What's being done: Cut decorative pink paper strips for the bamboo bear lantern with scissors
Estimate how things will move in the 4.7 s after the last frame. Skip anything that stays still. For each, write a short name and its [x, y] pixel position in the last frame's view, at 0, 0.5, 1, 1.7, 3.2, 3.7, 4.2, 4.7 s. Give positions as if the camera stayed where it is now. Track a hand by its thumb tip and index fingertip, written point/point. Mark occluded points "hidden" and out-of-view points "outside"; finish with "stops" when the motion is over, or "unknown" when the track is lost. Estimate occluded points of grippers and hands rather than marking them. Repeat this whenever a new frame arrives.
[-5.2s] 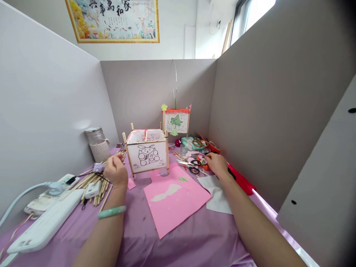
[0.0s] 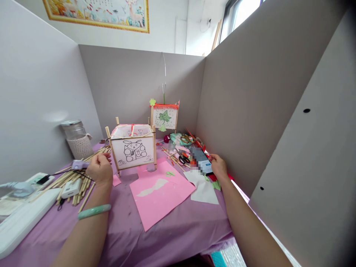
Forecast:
large pink paper sheet: [160, 193] [160, 193] [158, 193] [157, 192] [148, 198] stops
right hand: [213, 159]/[209, 155] [213, 159]/[210, 154] [170, 175]/[169, 172] [171, 171]/[169, 171] [172, 169]/[170, 170] [170, 172]/[168, 173] stops

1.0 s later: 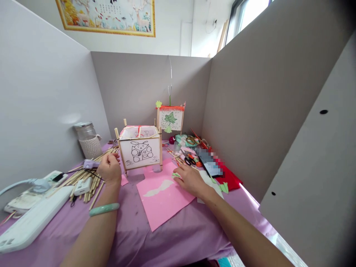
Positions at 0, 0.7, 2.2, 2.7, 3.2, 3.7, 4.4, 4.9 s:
large pink paper sheet: [164, 194] [163, 193] [155, 199] [154, 198] [154, 197] [154, 197] [154, 197] [162, 191]
right hand: [176, 177]/[175, 173] [177, 173]/[175, 172] [178, 171]/[176, 171] [176, 173]/[174, 175] [176, 173]/[174, 175] [176, 173]/[174, 175] [174, 172]/[174, 170] [175, 186]/[175, 182]

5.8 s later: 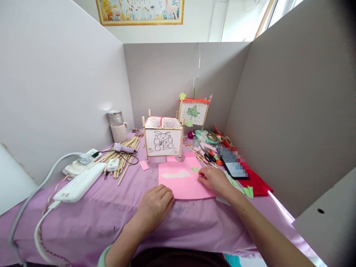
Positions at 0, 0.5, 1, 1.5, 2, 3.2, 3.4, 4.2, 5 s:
left hand: [173, 198]/[175, 201] [175, 199]/[175, 202] [165, 201]/[167, 202] [166, 200]/[166, 202] [166, 200]/[166, 202] [166, 199]/[167, 203] [166, 199]/[168, 203] [163, 200]/[167, 203] [158, 202]/[161, 199]
right hand: [200, 178]/[200, 177] [210, 173]/[209, 172] [201, 181]/[202, 179] [203, 183]/[205, 182] [201, 179]/[203, 179] [201, 181]/[203, 179] [201, 181]/[202, 179] [202, 171]/[202, 172] [165, 199]/[168, 199]

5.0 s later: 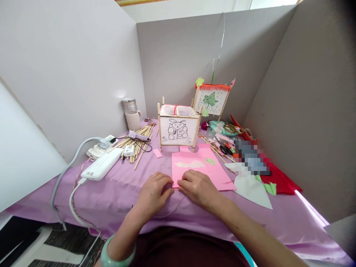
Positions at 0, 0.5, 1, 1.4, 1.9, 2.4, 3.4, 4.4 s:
left hand: [172, 188]/[175, 186] [172, 185]/[177, 186] [180, 188]/[183, 190] [180, 187]/[182, 191] [182, 187]/[184, 190] [184, 187]/[183, 191] [177, 179]/[175, 183] [171, 179]/[172, 180]
right hand: [180, 186]/[182, 187] [180, 186]/[183, 188] [184, 187]/[184, 186] [225, 187]/[222, 186] [205, 187]/[202, 187] [196, 184]/[196, 185] [189, 181]/[191, 185] [210, 179]/[218, 184]

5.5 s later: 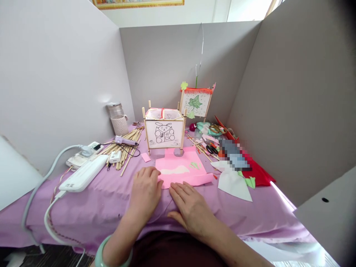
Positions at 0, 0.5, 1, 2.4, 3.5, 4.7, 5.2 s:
left hand: [162, 181]/[163, 178] [177, 202]/[175, 186] [179, 200]/[176, 186] [153, 181]/[158, 176] [153, 180]/[160, 177] [164, 175]/[169, 174] [161, 176]/[165, 178]
right hand: [169, 214]/[169, 190] [178, 216]/[174, 188] [200, 202]/[198, 179] [189, 207]/[201, 184] stops

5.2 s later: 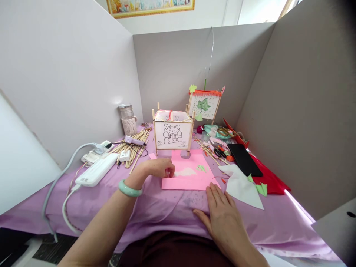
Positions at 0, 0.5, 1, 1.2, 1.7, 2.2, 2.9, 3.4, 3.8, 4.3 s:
small pink paper strip: hidden [168, 173] [158, 181] [156, 182] [159, 166] [176, 181] [169, 183] stops
left hand: [168, 177]/[172, 178] [163, 177]/[171, 178] [155, 184]/[161, 177] [153, 178]/[155, 176] [160, 168]/[156, 166] [170, 183]/[170, 180] [164, 189]/[164, 181] [161, 188]/[163, 185] [165, 188]/[167, 185] [165, 187]/[168, 187]
right hand: [195, 209]/[207, 188] [195, 209]/[207, 189] [195, 209]/[207, 188] [195, 209]/[207, 188] [195, 209]/[207, 188] [196, 209]/[207, 187] [174, 210]/[174, 186] [172, 211]/[171, 188] [172, 211]/[171, 188] [175, 210]/[173, 186]

